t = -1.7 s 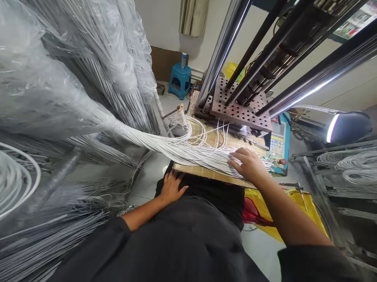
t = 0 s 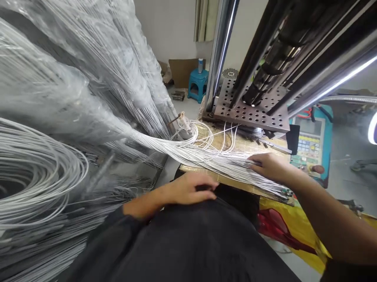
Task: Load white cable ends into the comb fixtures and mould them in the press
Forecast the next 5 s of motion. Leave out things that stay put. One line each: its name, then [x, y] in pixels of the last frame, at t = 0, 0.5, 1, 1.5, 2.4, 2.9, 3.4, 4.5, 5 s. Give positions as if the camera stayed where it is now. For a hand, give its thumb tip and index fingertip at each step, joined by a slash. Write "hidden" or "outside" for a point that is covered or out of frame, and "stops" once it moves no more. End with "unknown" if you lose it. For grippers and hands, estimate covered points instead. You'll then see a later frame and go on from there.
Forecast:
metal comb fixture bar: [273, 145] [273, 145] hidden hidden [268, 144] [257, 153] [254, 157] [254, 161] [252, 162]
small bunch of white cables with green ends: hidden [279, 159] [298, 164] [295, 171] [256, 154] [257, 170] [253, 177] stops
left hand: [213, 199]/[219, 188] [281, 168]/[266, 169] [306, 176]/[287, 175] [308, 179]/[285, 185] [264, 156]/[261, 162] [256, 170]/[260, 173] [253, 175]/[253, 180] [249, 177]/[247, 181] [250, 178]/[247, 183]
right hand: [251, 167]/[249, 167] [301, 175]/[311, 157] [332, 167]/[323, 150] [302, 170]/[302, 148] [274, 150]/[269, 146] [272, 169]/[265, 162] [268, 174]/[262, 165] [265, 176]/[260, 166] [260, 178]/[258, 167]

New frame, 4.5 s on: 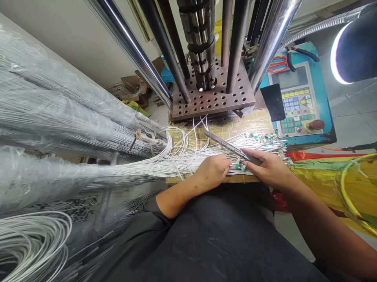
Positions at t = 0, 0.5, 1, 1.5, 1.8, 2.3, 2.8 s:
small bunch of white cables with green ends: [232, 165] [233, 166] [224, 153] [227, 154] [227, 155] [224, 158] [222, 158]
left hand: [228, 166]/[228, 171] [230, 168]/[230, 173] [227, 150]/[224, 160] [228, 154]/[229, 157] [227, 156]/[229, 159] [221, 159]/[220, 166] [220, 159]/[217, 167]

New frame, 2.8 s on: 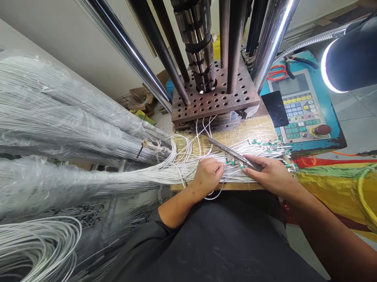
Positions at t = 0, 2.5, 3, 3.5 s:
left hand: [223, 166]/[221, 174] [231, 164]/[229, 171] [230, 165]/[228, 171] [229, 167]/[227, 172]
right hand: [244, 168]/[242, 156] [245, 168]/[250, 163] unknown

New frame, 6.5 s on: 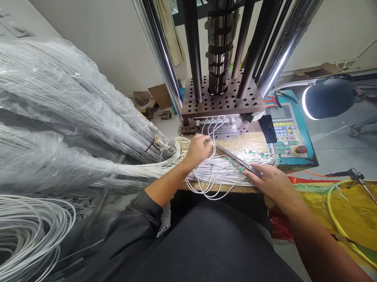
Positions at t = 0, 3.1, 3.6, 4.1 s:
metal comb fixture bar: [239, 161] [247, 168] stops
metal comb fixture bar: [213, 121] hidden [231, 137] [234, 138]
small bunch of white cables with moulded ends: [210, 135] [201, 140] [178, 145] [182, 147]
left hand: [212, 142]/[211, 138] [202, 131]/[203, 132] [192, 128]/[192, 123] [231, 163]/[236, 154]

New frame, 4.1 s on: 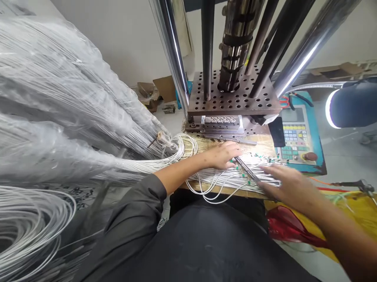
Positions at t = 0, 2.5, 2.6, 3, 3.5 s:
small bunch of white cables with green ends: [232, 174] [218, 139] [218, 139] [218, 140] [216, 139]
left hand: [235, 166]/[242, 157] [222, 127]/[220, 127] [221, 127]/[220, 126] [218, 128]/[221, 127] [213, 126]/[215, 123]

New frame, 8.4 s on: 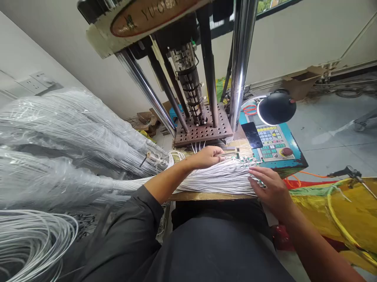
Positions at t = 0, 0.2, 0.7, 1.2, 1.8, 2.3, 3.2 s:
metal comb fixture bar: [230, 150] [230, 150] [230, 150] [230, 150] [230, 150] [228, 149] [235, 159]
small bunch of white cables with green ends: [225, 154] [224, 153] [224, 155] [227, 153] [214, 151] [210, 150] [236, 173]
left hand: [227, 162]/[224, 162] [227, 159]/[224, 160] [229, 161]/[225, 165] [232, 158]/[233, 165] [221, 153]/[219, 159] [216, 151]/[216, 155] [235, 176]/[237, 178]
right hand: [251, 179]/[248, 172] [251, 166]/[254, 151] [257, 158]/[252, 144] [230, 152]/[222, 153] [232, 149]/[229, 148] [227, 153]/[226, 152] [248, 173]/[245, 164]

